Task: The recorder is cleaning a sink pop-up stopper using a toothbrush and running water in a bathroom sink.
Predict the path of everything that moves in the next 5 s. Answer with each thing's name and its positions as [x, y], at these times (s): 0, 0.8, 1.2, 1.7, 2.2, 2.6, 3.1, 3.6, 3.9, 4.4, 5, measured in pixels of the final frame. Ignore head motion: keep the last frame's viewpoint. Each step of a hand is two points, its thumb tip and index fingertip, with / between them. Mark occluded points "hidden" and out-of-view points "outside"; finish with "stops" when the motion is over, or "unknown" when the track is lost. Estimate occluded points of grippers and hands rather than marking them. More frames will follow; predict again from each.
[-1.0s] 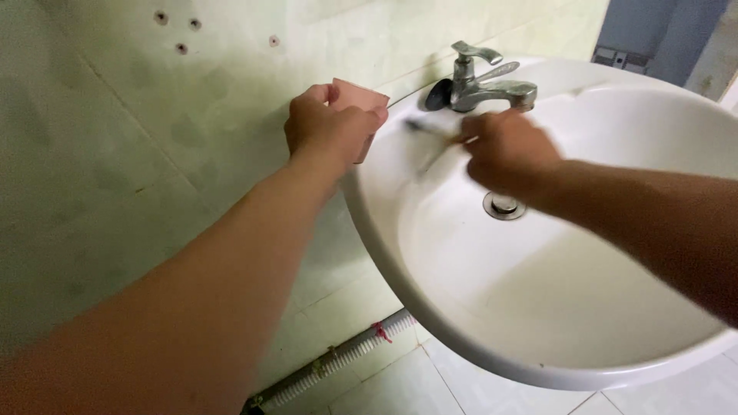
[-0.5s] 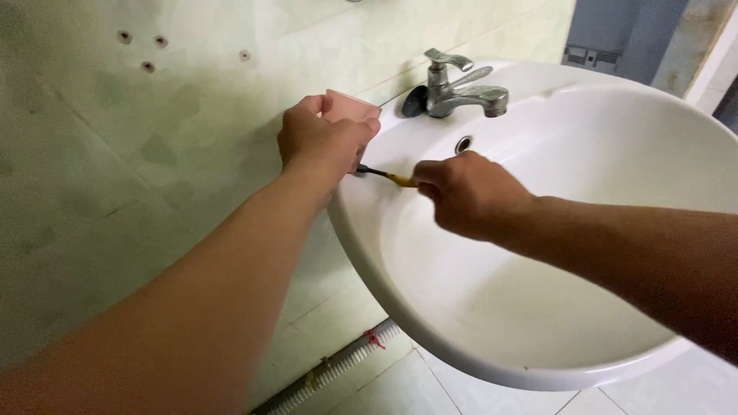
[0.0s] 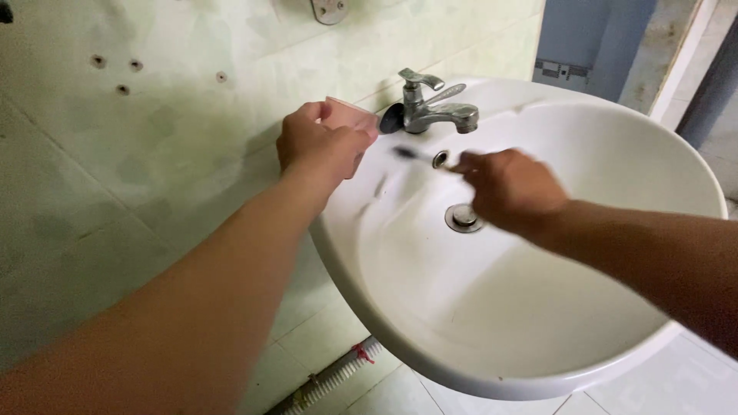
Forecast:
yellow and black toothbrush: [450, 167] [522, 146] [524, 128] [499, 133] [498, 123] [494, 126] [519, 113] [525, 112] [549, 103] [513, 115] [556, 107]
small clear plastic container: [349, 127] [366, 120] [372, 120] [374, 124] [377, 116] [379, 115] [380, 116] [383, 115] [387, 115] [396, 115] [409, 122]
left hand: [372, 133]/[331, 116] [388, 129]/[347, 109] [395, 131]/[353, 109] [397, 135]/[367, 120] [398, 133]/[369, 119] [401, 132]/[366, 111] [402, 134]/[362, 109] [403, 132]/[363, 107] [408, 134]/[369, 109] [420, 135]/[379, 108] [429, 139]/[402, 119]
right hand: [469, 178]/[459, 172] [534, 159]/[531, 157] [533, 140]/[533, 141] [515, 141]/[504, 140] [513, 132]/[503, 126] [505, 132]/[500, 134] [530, 121]/[528, 128] [538, 123]/[528, 121] [557, 113]/[547, 120] [538, 126]/[527, 122] [562, 117]/[561, 121]

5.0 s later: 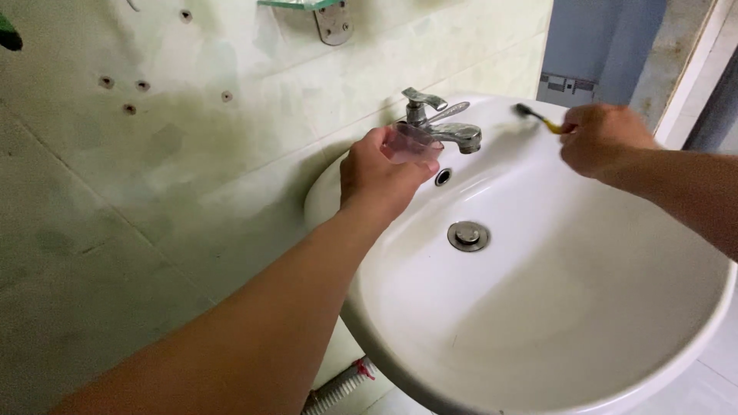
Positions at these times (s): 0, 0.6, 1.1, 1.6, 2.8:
yellow and black toothbrush: [557, 129] [566, 131] [548, 160] [545, 163] [539, 151]
small clear plastic container: [412, 148] [422, 152] [425, 157] [429, 160] [422, 168]
left hand: [432, 165]/[405, 145] [441, 167]/[411, 146] [446, 175]/[413, 147] [448, 179]/[414, 151] [447, 180]/[411, 163]
right hand: [563, 139]/[561, 142] [574, 147]/[573, 148] [555, 171]/[551, 171] [552, 170]/[554, 171] [550, 166]/[550, 167]

